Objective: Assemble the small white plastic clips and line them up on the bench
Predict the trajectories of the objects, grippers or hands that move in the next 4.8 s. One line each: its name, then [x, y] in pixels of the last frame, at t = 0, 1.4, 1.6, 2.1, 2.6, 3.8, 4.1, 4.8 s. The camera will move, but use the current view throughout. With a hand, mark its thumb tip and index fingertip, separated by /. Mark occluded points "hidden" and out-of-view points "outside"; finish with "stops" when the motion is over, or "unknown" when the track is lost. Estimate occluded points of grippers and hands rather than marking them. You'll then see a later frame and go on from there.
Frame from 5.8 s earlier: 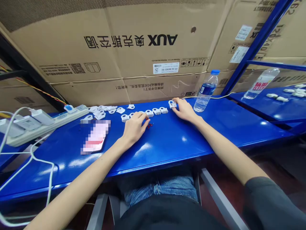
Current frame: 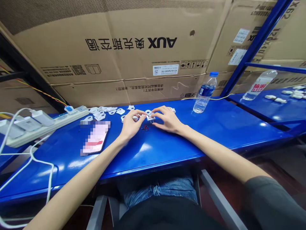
white plastic clip: [150, 115] [149, 115] [149, 114] [158, 109] [156, 112] stops
left hand: [146, 115]/[146, 115] [145, 116]/[146, 115] [145, 116]/[146, 116] [143, 126]/[147, 125] [144, 126]/[147, 126] [144, 125]/[147, 125] [143, 121]/[146, 120] [142, 118]/[147, 119]
right hand: [153, 123]/[150, 118] [152, 123]/[150, 118] [152, 122]/[150, 117] [159, 114]/[158, 110] [159, 116]/[158, 109] [160, 117]/[159, 113] [161, 117]/[160, 113] [153, 121]/[150, 117]

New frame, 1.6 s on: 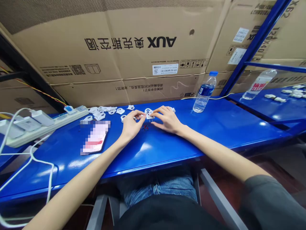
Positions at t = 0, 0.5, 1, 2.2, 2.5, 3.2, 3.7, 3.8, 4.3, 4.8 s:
white plastic clip: [149, 114] [158, 109] [156, 112] [156, 112] [156, 112] [156, 112] [155, 111] [155, 111] hidden hidden
white plastic clip: [149, 114] [149, 114] [149, 114] [149, 114] [149, 114] [149, 116] [149, 120] [149, 120] [149, 119] [148, 117]
left hand: [145, 116]/[145, 115] [143, 125]/[146, 125] [143, 126]/[147, 126] [143, 124]/[147, 124] [143, 121]/[146, 120] [142, 118]/[147, 118] [141, 116]/[145, 118] [143, 117]/[145, 118] [147, 118]/[146, 118] [145, 114]/[144, 115]
right hand: [152, 122]/[149, 117] [159, 114]/[158, 110] [158, 116]/[158, 109] [160, 116]/[159, 112] [160, 116]/[160, 112] [153, 120]/[149, 116] [153, 122]/[150, 120] [153, 122]/[150, 120] [154, 121]/[152, 119] [154, 120]/[151, 119]

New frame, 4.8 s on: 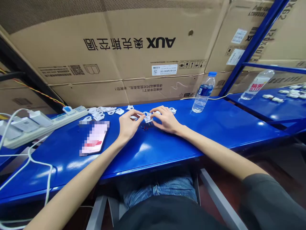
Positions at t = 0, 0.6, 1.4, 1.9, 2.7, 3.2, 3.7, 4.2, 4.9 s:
left hand: [145, 114]/[144, 116] [147, 116]/[146, 116] [146, 116]/[146, 115] [143, 116]/[143, 115] [138, 120]/[140, 116] [138, 119]/[139, 118] stops
right hand: [153, 120]/[150, 119] [153, 120]/[150, 118] [153, 118]/[151, 117] [153, 117]/[152, 116] [151, 117]/[152, 116] [151, 117]/[151, 115] [156, 117]/[154, 112] [162, 113]/[163, 109] [163, 115]/[162, 111]

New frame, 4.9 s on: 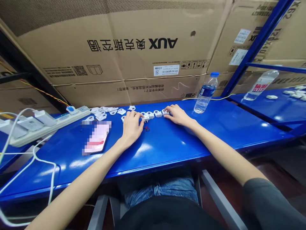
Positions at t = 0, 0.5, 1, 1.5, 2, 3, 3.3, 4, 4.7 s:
white plastic clip: [145, 116] [145, 116] [146, 115] [150, 115] [151, 114] [150, 116] stops
left hand: [143, 119]/[143, 118] [143, 119]/[143, 118] [144, 119]/[145, 117] [148, 120]/[148, 118] [142, 128]/[145, 128] [147, 119]/[147, 120] [148, 119]/[148, 121] [150, 120]/[149, 122] [149, 118]/[146, 117]
right hand: [165, 116]/[164, 111] [167, 117]/[165, 110] [157, 119]/[155, 112] [154, 120]/[153, 118] [156, 118]/[155, 117] [155, 119]/[154, 118] stops

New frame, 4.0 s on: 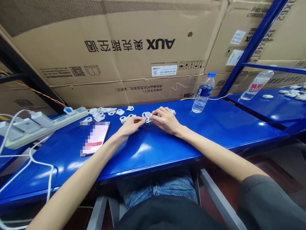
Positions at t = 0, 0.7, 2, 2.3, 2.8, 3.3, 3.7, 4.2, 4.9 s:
white plastic clip: [147, 117] [147, 117] [141, 115] [141, 117] [141, 116] [141, 116] [141, 116] [141, 116] hidden
white plastic clip: hidden hidden hidden hidden hidden [132, 115] [133, 110] [138, 107] [149, 116]
left hand: [148, 120]/[147, 122] [147, 118]/[144, 117] [139, 118]/[139, 118] [138, 119]/[139, 118] [139, 119]/[139, 116] [131, 121]/[130, 118] [132, 115]/[133, 113] [137, 112]/[138, 110] [143, 123]/[146, 120]

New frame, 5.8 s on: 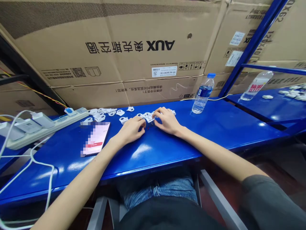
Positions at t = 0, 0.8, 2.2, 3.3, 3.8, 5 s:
white plastic clip: [149, 117] [148, 117] [148, 117] [148, 113] [148, 113] [132, 116]
left hand: [142, 128]/[144, 129] [143, 122]/[145, 121] [145, 119]/[146, 119] [143, 116]/[144, 117] [143, 117]/[144, 117] [131, 118]/[130, 118]

